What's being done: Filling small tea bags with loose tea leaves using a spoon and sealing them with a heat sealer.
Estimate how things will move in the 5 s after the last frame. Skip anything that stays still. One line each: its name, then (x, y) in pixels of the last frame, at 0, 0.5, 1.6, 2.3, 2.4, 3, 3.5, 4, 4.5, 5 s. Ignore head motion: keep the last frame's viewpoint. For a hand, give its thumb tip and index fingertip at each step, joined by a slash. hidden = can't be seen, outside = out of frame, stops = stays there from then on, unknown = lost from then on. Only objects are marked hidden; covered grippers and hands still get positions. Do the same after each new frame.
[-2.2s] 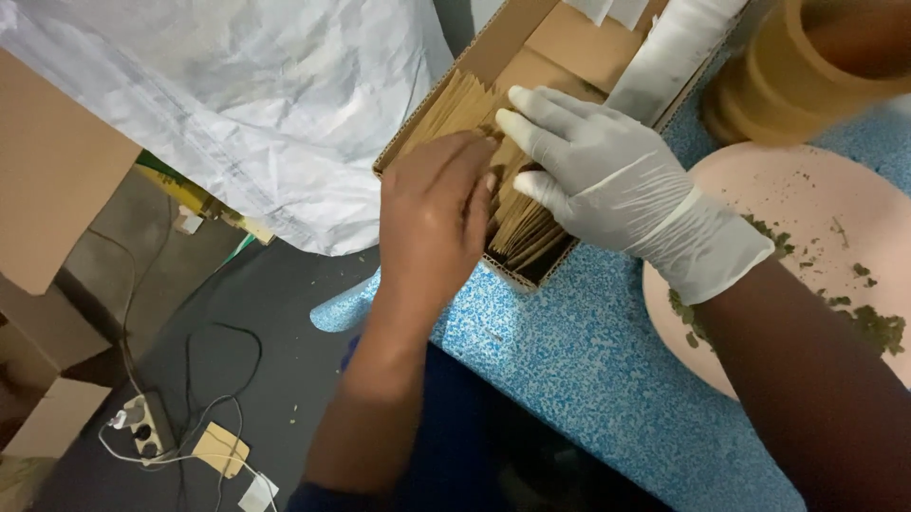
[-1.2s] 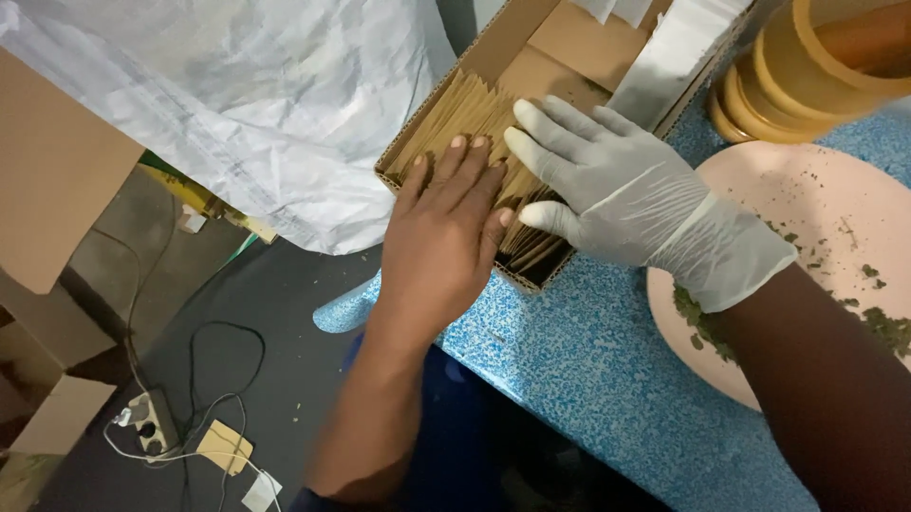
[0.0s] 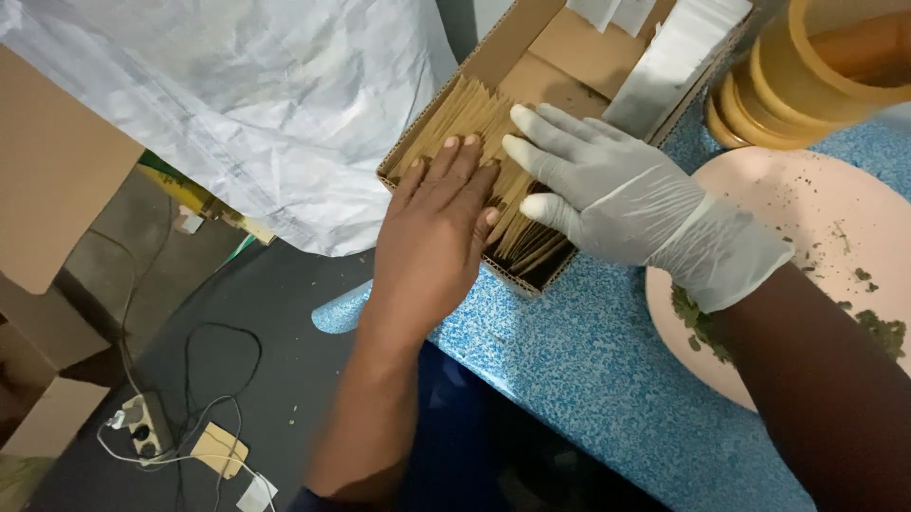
white paper tea bag: hidden hidden hidden hidden hidden hidden outside (803, 227) (782, 236) (791, 247)
white plastic spoon: hidden (768, 297) (768, 297) (768, 297) (768, 297) (768, 297) (768, 297) (768, 297) (747, 274) (759, 276)
left hand: (492, 209)/(494, 166) (490, 202)/(501, 164) (531, 31)/(512, 28) (500, 34)/(493, 15) (503, 33)/(489, 22) (534, 9)/outside outside (795, 239)/(792, 199) (771, 212)/(779, 213) (781, 216)/(785, 228)
right hand: (526, 203)/(509, 135) (711, 247)/(703, 198) outside (637, 17)/(640, 26) (641, 42)/(644, 51) outside/(659, 7) outside outside (823, 331)/(844, 319) (855, 323)/(867, 319)

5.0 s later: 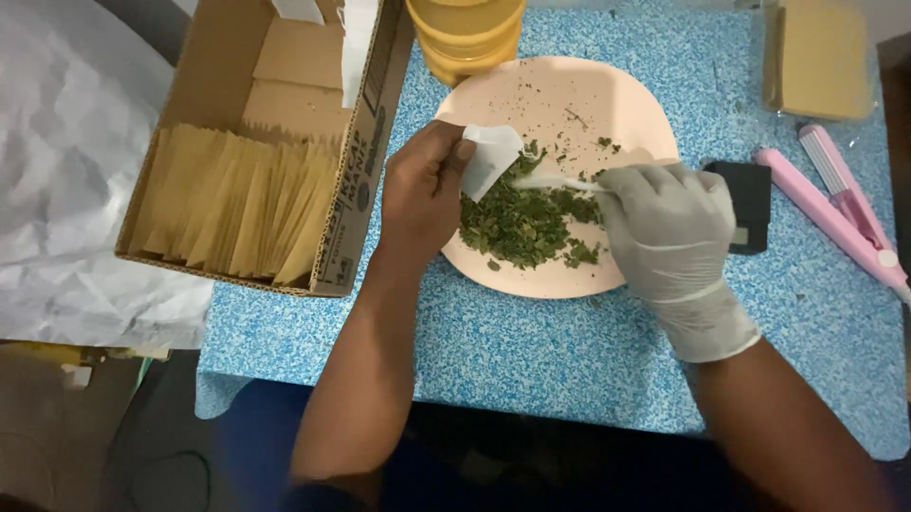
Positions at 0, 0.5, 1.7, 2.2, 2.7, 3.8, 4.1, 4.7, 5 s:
white paper tea bag: (488, 156) (489, 166) (515, 156) (519, 157) (513, 166) (505, 164) (501, 159) (488, 143) (481, 143)
white plastic spoon: (558, 182) (575, 123) (583, 142) (579, 154) (572, 156) (567, 161) (580, 150) (591, 139) (549, 166)
left hand: (461, 136)/(479, 143) (466, 145)/(468, 160) (497, 171)/(486, 144) (496, 169)/(491, 145) (511, 179)/(502, 141) (502, 174)/(493, 129) (496, 172)/(488, 129) (477, 149)/(468, 121) (462, 136)/(466, 127)
right hand: (603, 190)/(607, 183) (632, 110)/(633, 112) (665, 127)/(629, 142) (605, 143)/(606, 139) (611, 126)/(600, 143) (598, 163)/(594, 145) (618, 155)/(614, 141) (630, 135)/(626, 135) (580, 163)/(580, 159)

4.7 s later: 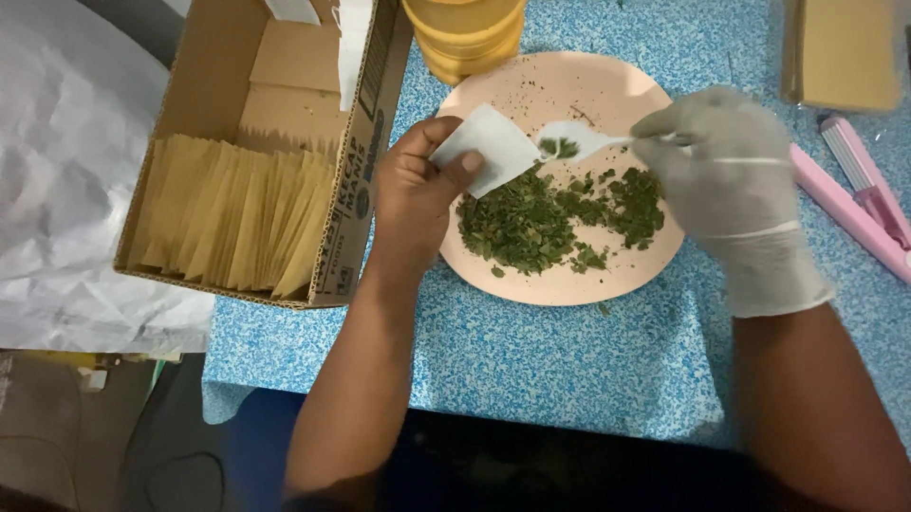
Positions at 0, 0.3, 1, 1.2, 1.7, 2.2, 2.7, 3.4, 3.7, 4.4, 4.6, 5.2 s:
white paper tea bag: (488, 149) (481, 149) (490, 147) (490, 150) (496, 157) (500, 158) (504, 162) (502, 162) (506, 161) (506, 159) (501, 164) (589, 203)
white plastic spoon: (596, 141) (553, 170) (580, 194) stops
left hand: (477, 156)/(467, 126) (460, 144)/(464, 133) (489, 158)/(488, 135) (483, 151)/(487, 142) (484, 157)/(491, 148) (488, 158)/(499, 143) (499, 164)/(499, 155) (497, 164)/(498, 148) (501, 166)/(502, 149) (500, 164)/(499, 149) (485, 165)/(493, 155) (580, 198)/(589, 189)
right hand: (638, 137)/(634, 136) (585, 167)/(585, 162) (784, 188)/(773, 156) (843, 235)/(812, 193) (819, 235)/(774, 230) (828, 231)/(793, 223) (843, 244)/(820, 217) (842, 242)/(823, 211) (843, 239)/(821, 212) (839, 241)/(818, 211) (822, 234)/(811, 216) (730, 233)/(733, 207)

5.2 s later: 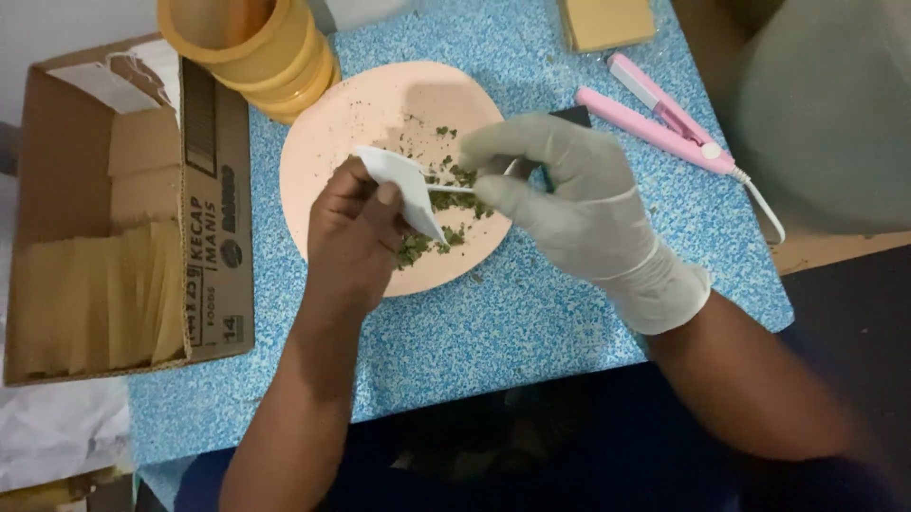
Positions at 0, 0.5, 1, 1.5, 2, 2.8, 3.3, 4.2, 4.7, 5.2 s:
white paper tea bag: (404, 188) (461, 203) (478, 212) (509, 200) (514, 175) (568, 109) (560, 118) stops
left hand: (394, 186)/(400, 176) (444, 196)/(443, 162) (466, 226)/(483, 166) (498, 230)/(508, 201) (477, 171)/(485, 170) (548, 92)/(541, 96) (541, 104)/(523, 86) (324, 148)/(320, 139) (327, 152)/(323, 145) (330, 152)/(329, 144)
right hand: (482, 178)/(465, 156) (486, 206)/(466, 166) (480, 230)/(486, 135) (488, 221)/(502, 143) (521, 194)/(531, 123) (589, 125)/(594, 76) (598, 122)/(603, 79) (652, 88)/(647, 60) (652, 88)/(644, 61) (653, 89)/(639, 67)

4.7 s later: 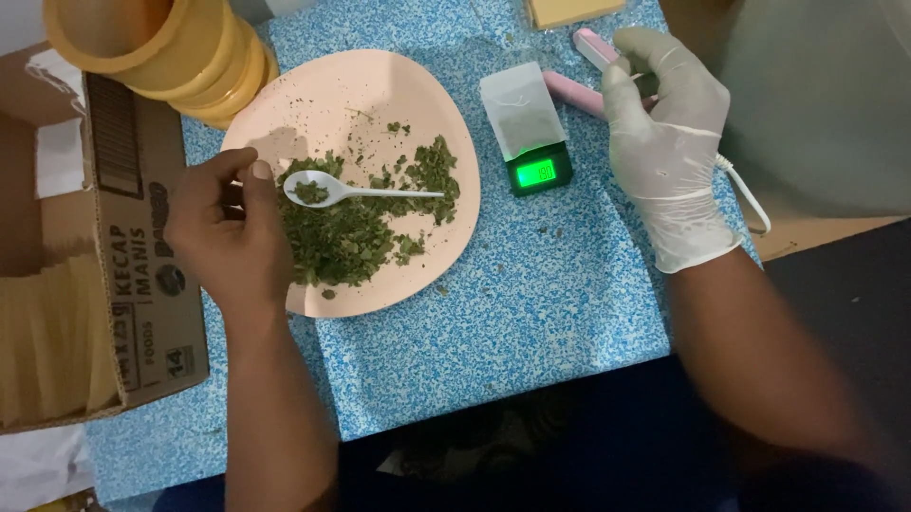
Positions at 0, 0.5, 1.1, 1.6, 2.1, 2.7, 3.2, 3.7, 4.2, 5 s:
white paper tea bag: (521, 110) (521, 110) (521, 110) (521, 110) (521, 110) (521, 110) (521, 110) (523, 103) (290, 156) (214, 167)
left hand: (253, 167)/(250, 157) (257, 166)/(257, 156) (262, 168)/(260, 158) (260, 168)/(261, 158) (262, 167)/(260, 157) (260, 168)/(260, 157) (257, 162)/(260, 154) (241, 159)/(248, 144) (264, 196)/(249, 123) (193, 164)/(187, 140)
right hand: (622, 69)/(613, 37) (623, 70)/(607, 44) (620, 67)/(602, 56) (618, 66)/(609, 39) (618, 68)/(606, 43) (617, 70)/(609, 38) (537, 63)/(501, 28) (525, 43)/(480, 43) (265, 73)/(213, 66) (358, 188)/(371, 182)

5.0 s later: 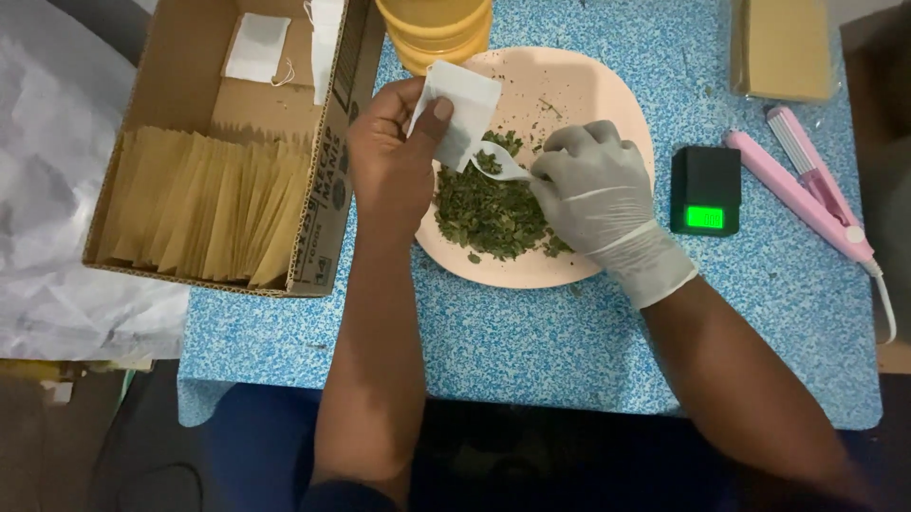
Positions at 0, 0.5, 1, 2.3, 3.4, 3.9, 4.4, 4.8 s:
white paper tea bag: (455, 112) (477, 129) (503, 147) (512, 167) (529, 175) (525, 154) (534, 156) (533, 154)
white plastic spoon: (521, 172) (600, 124) (612, 109) (601, 123) (574, 158) (595, 135) (591, 145) (592, 146)
left hand: (445, 103)/(442, 81) (464, 124)/(456, 100) (490, 139)/(485, 141) (503, 142)/(467, 172) (522, 149)/(512, 171) (510, 177)/(508, 121) (507, 170)/(500, 118) (505, 166)/(495, 128)
right hand: (531, 175)/(539, 174) (631, 114)/(629, 166) (645, 103)/(645, 106) (629, 112)/(632, 113) (615, 126)/(629, 178) (614, 122)/(616, 124) (600, 140)/(599, 133) (606, 135)/(600, 135)

